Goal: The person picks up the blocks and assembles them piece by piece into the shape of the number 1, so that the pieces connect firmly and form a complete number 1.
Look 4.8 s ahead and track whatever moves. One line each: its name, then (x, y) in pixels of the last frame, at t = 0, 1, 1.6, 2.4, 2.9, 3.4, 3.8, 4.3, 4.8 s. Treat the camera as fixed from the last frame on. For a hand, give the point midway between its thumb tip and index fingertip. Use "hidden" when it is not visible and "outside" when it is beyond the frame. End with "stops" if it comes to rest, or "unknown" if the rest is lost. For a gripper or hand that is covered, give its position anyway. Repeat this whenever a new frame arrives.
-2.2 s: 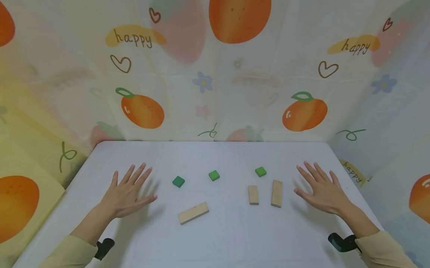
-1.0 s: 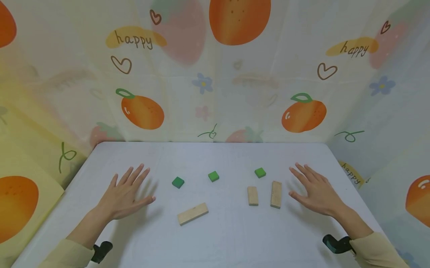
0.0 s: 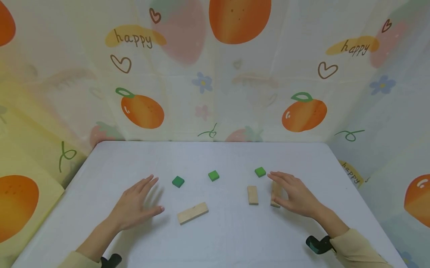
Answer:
long wooden block: (193, 213) (193, 213) (193, 213) (193, 213) (193, 211) (192, 210) (194, 209) (196, 210) (205, 214)
left hand: (158, 192) (175, 206) (181, 214) (181, 218) (181, 216) (180, 213) (181, 212) (183, 213) (191, 216)
right hand: (266, 187) (258, 190) (252, 190) (249, 191) (248, 192) (248, 192) (248, 193) (247, 194) (244, 192)

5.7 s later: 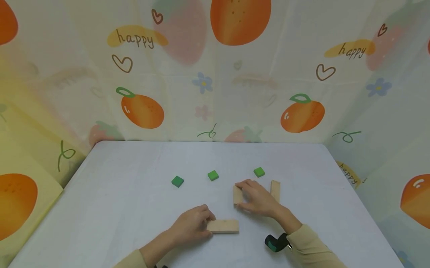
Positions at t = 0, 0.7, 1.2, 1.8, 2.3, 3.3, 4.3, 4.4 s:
short wooden block: (238, 196) (233, 199) (228, 205) (227, 211) stops
right hand: (233, 194) (227, 198) (223, 204) (220, 210) (220, 210) (220, 209) (237, 194) (241, 193)

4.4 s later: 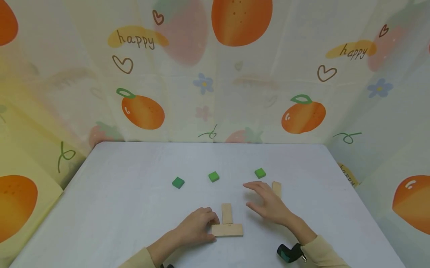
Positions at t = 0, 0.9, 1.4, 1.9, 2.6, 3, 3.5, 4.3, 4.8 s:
medium wooden block: (277, 191) (277, 191) (277, 191) (276, 194) (276, 194) (273, 192) (264, 190) (248, 188) (237, 188)
right hand: (242, 194) (267, 184) (273, 189) (273, 193) (272, 193) (269, 191) (260, 188) (244, 186) (233, 186)

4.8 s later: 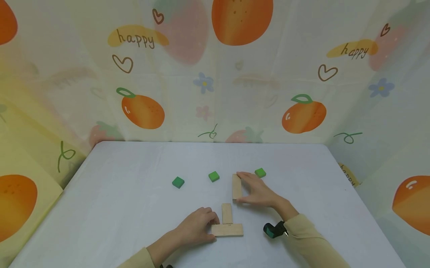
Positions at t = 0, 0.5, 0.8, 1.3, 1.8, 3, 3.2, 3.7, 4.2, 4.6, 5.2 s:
medium wooden block: (237, 188) (229, 187) (227, 188) (226, 190) hidden (225, 190) stops
right hand: (233, 186) (225, 185) (222, 186) (221, 188) unknown

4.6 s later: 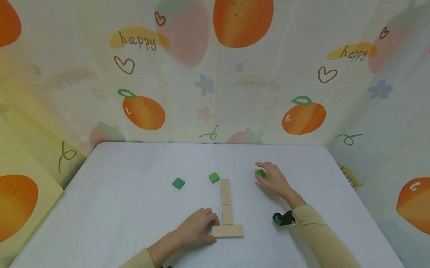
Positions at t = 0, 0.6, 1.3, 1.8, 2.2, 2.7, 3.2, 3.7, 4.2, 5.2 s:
light green square block: (260, 173) (260, 173) (260, 174) (260, 173) (257, 171) (245, 172) (235, 172) (227, 172) stops
right hand: (251, 170) (255, 171) (256, 173) (256, 173) (252, 170) (240, 171) (230, 171) (222, 171) stops

